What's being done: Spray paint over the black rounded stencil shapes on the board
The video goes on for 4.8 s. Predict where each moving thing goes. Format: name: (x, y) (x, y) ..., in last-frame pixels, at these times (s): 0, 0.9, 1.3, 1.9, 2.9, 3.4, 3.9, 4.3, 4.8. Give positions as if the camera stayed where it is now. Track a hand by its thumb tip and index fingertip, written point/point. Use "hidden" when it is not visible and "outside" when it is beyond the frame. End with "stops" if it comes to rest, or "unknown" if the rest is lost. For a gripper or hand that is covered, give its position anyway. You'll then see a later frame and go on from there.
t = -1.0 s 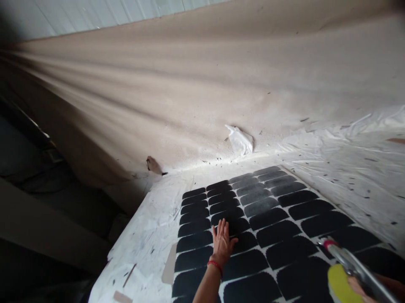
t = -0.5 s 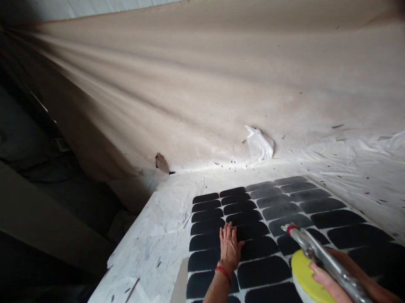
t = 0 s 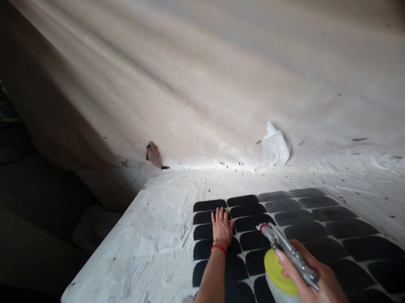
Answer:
spray gun with yellow-lidded cup: hidden (270, 252) (289, 252) (293, 253) (313, 266) (295, 271) (275, 276) (308, 280) (304, 288)
left hand: (232, 220)/(227, 211) (232, 222)/(226, 212) (232, 222)/(226, 212) (233, 226)/(225, 212) (233, 236)/(222, 216) (234, 237)/(220, 216) (233, 237)/(220, 217) (233, 237)/(220, 216) (227, 241)/(224, 226)

